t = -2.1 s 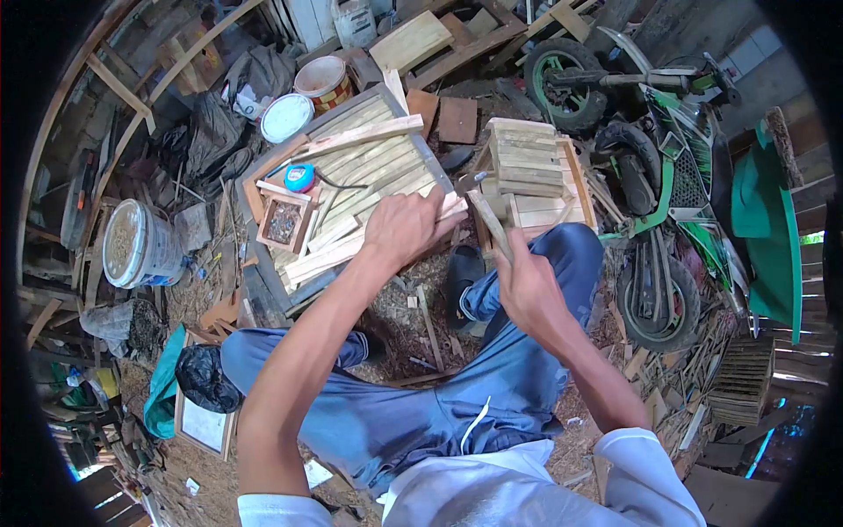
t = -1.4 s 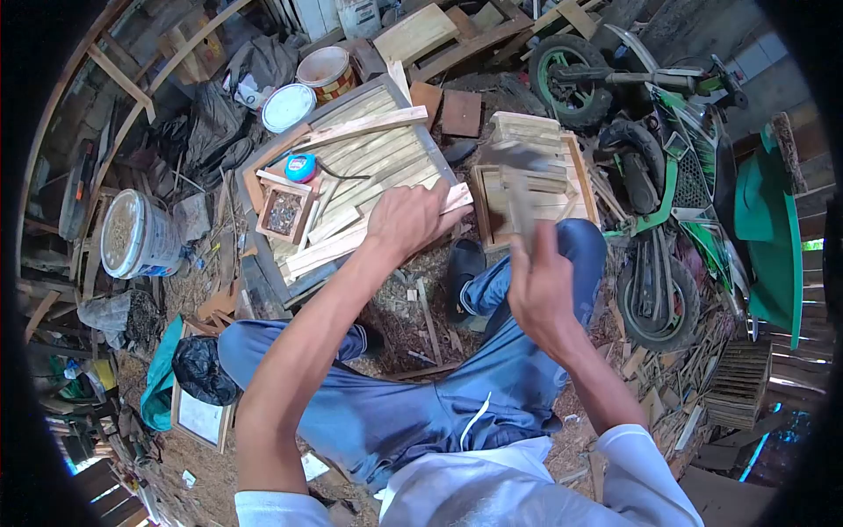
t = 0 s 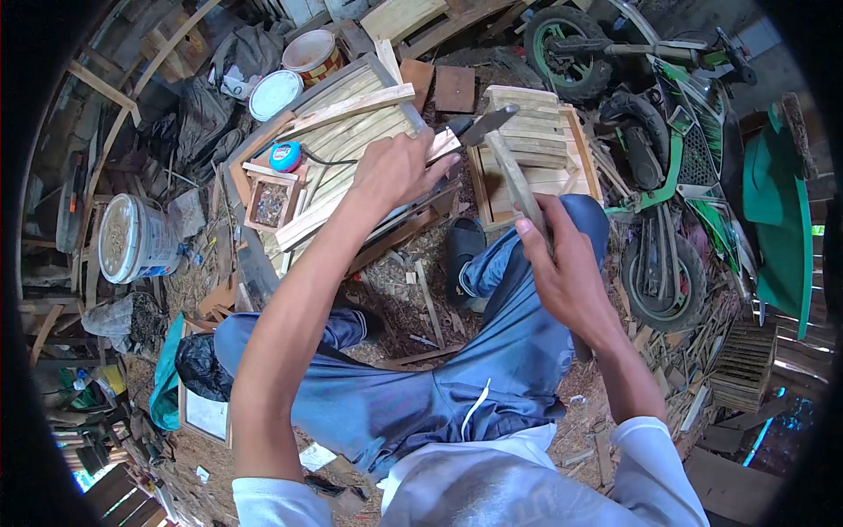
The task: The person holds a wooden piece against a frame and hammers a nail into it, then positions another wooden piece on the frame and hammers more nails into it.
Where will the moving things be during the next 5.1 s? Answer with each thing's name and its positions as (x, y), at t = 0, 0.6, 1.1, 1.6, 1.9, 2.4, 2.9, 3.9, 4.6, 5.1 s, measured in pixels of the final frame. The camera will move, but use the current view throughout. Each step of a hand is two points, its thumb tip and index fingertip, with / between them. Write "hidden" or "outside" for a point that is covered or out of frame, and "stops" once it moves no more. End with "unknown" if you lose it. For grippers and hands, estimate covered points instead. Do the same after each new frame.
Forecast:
hammer with wooden handle: (518, 187) (490, 175) (512, 139) (494, 160) (498, 159) (494, 176) (502, 165) (494, 183) (521, 161) (509, 170)
long pale wooden piece: (345, 200) (351, 210) (352, 208) (352, 207) (352, 208) (352, 212) stops
left hand: (456, 159)/(420, 150) (454, 170)/(424, 155) (455, 171)/(425, 156) (457, 171)/(428, 156) (458, 174)/(429, 155) (459, 176)/(427, 164) (459, 180)/(429, 164) (464, 177)/(431, 165) (458, 185)/(428, 173) (459, 182)/(428, 170)
right hand: (527, 221)/(529, 207) (504, 212)/(518, 207) (510, 194)/(521, 191) (513, 203)/(525, 194) (515, 205)/(525, 196) (515, 213)/(525, 202) (511, 212)/(525, 209) (510, 220)/(525, 219) (508, 214)/(521, 209) (520, 214)/(534, 210)

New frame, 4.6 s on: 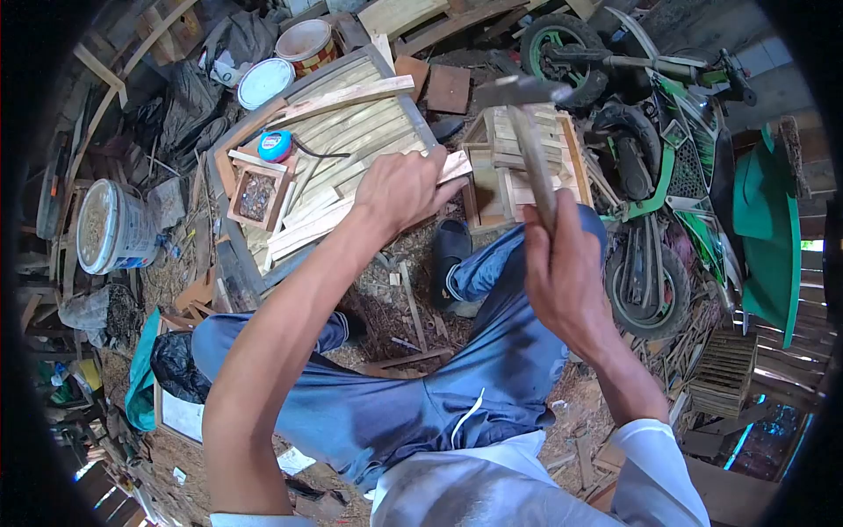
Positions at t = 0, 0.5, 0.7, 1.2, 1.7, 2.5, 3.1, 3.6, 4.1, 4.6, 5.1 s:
hammer with wooden handle: (536, 165) (521, 172) (551, 173) (520, 180) (518, 165) (488, 168) (496, 156) (506, 143) (491, 168) (493, 166) (513, 142)
long pale wooden piece: (348, 212) (346, 212) (342, 208) (334, 199) (340, 195) (337, 206) stops
left hand: (460, 185)/(429, 170) (462, 182)/(430, 167) (458, 168)/(425, 150) (448, 160)/(433, 133) (450, 158)/(419, 144) stops
right hand: (520, 218)/(532, 214) (530, 219)/(544, 216) (554, 217)/(568, 217) (528, 232)/(532, 217) (530, 232)/(532, 221) (512, 222)/(527, 222) (514, 223)/(527, 218) (527, 221)/(532, 220) (515, 229)/(527, 222) (509, 223)/(522, 217) (524, 220)/(538, 214)

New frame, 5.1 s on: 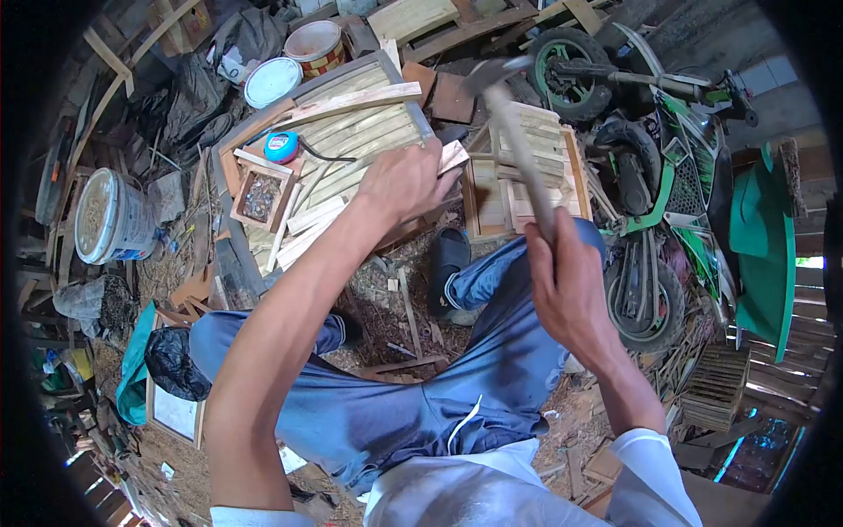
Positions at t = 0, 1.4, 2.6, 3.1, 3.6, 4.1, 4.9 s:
hammer with wooden handle: (523, 158) (507, 182) (509, 179) (502, 197) (525, 184) (516, 179) (511, 198)
right hand: (530, 235)/(544, 230) (523, 247)/(535, 241) (525, 247)/(537, 242) (516, 253)/(528, 246) (521, 252)/(535, 248) stops

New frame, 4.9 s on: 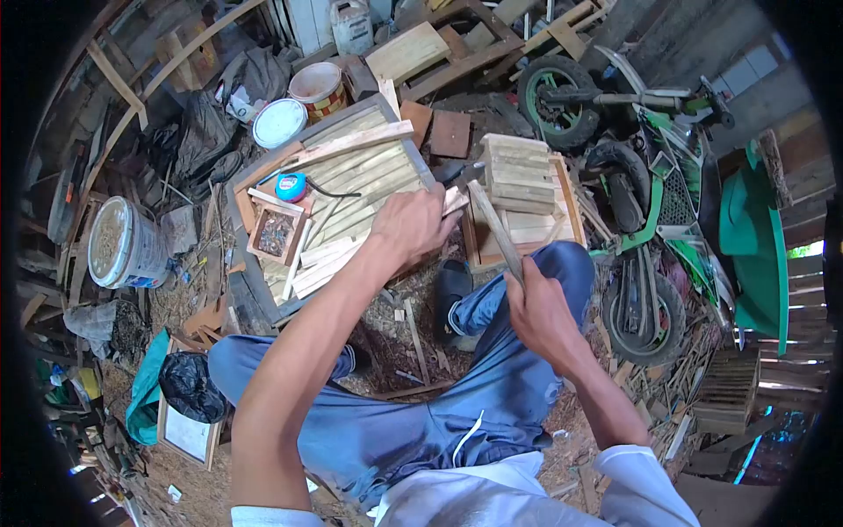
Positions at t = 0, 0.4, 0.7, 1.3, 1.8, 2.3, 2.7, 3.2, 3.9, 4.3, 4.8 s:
hammer with wooden handle: (497, 228) (523, 190) (499, 184) (476, 200) (491, 235) (490, 235) (477, 230) (466, 229) (489, 209) (484, 167) (516, 171)
long pale wooden piece: (361, 245) (344, 234) (331, 223) (374, 172) (387, 179) (420, 152) (413, 155) (411, 151) (406, 153) (416, 152) (341, 201)
left hand: (455, 210)/(433, 192) (452, 221)/(432, 193) (460, 230)/(449, 201) (452, 211)/(431, 209) (446, 218)/(434, 211) (429, 221)/(423, 208) (435, 215)/(426, 204) (437, 215)/(428, 204) (434, 209)/(423, 197) (444, 234)/(439, 191) (457, 208)/(436, 180)
right hand: (511, 275)/(522, 268) (508, 248)/(528, 244) (469, 247)/(486, 220) (426, 239)/(448, 231) (489, 263)/(493, 256) (487, 260)/(492, 251) (476, 256)/(485, 250) (467, 258)/(476, 252) (477, 232)/(489, 229) (440, 207)/(473, 191) (488, 208)/(504, 189)

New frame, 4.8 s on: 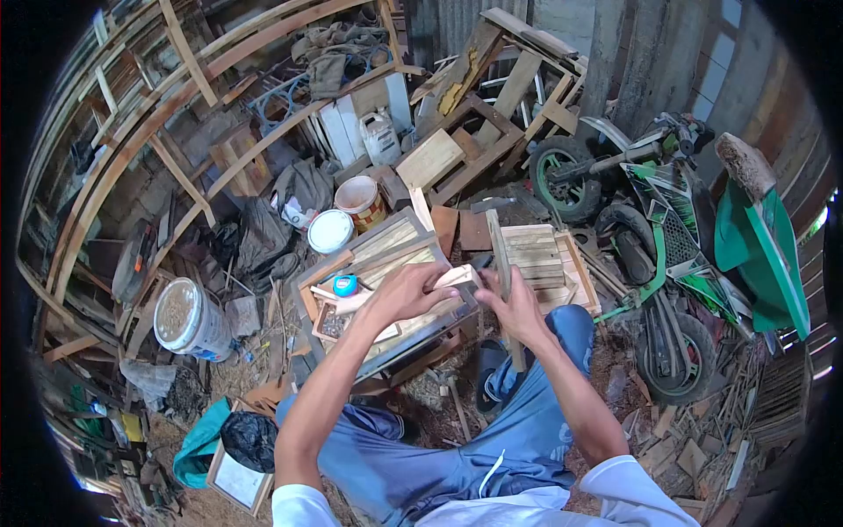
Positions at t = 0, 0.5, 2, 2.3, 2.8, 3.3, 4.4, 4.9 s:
hammer with wooden handle: (502, 260) (501, 290) (482, 283) (487, 283) (489, 301) (502, 286) (491, 301) (502, 296)
long pale wooden piece: (382, 294) (385, 308) (392, 332) (394, 333) stops
left hand: (457, 293)/(444, 275) (454, 290)/(435, 284) (458, 300)/(441, 292) (459, 302)/(443, 289) (460, 301)/(442, 295) stops
right hand: (483, 289)/(496, 274) (501, 310)/(508, 312) (492, 316)/(503, 311) (495, 319)/(507, 313) (501, 324)/(511, 319) (500, 323)/(510, 320) (505, 330)/(511, 324) (504, 330)/(514, 325)

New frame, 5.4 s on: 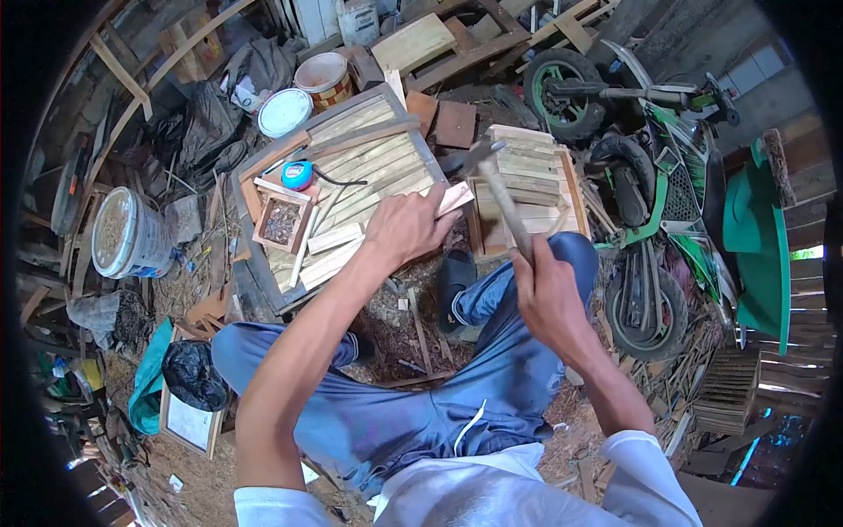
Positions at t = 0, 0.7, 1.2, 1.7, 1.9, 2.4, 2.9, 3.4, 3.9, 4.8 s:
hammer with wooden handle: (507, 207) (528, 203) (501, 221) (519, 200) (513, 208) (503, 203) (531, 191) (496, 216) (550, 195) (539, 199)
long pale wooden piece: (362, 245) (362, 246) (362, 246) (361, 245) (361, 242) (358, 229) (362, 246) (362, 249) (365, 253) (368, 252)
left hand: (453, 217)/(430, 201) (456, 216)/(431, 203) (457, 216)/(432, 202) (454, 215)/(430, 202) (451, 208)/(427, 195) (456, 195)/(436, 179) (455, 207)/(432, 195) (456, 206)/(432, 197) (459, 214)/(434, 196) (460, 216)/(436, 201)
right hand: (517, 259)/(529, 251) (515, 256)/(528, 253) (512, 261)/(520, 254) (525, 247)/(536, 249) (522, 253)/(535, 258) (512, 249)/(522, 252) (523, 242)/(532, 245) (511, 257)/(519, 258) (530, 249)/(537, 246) (528, 252)/(537, 247)

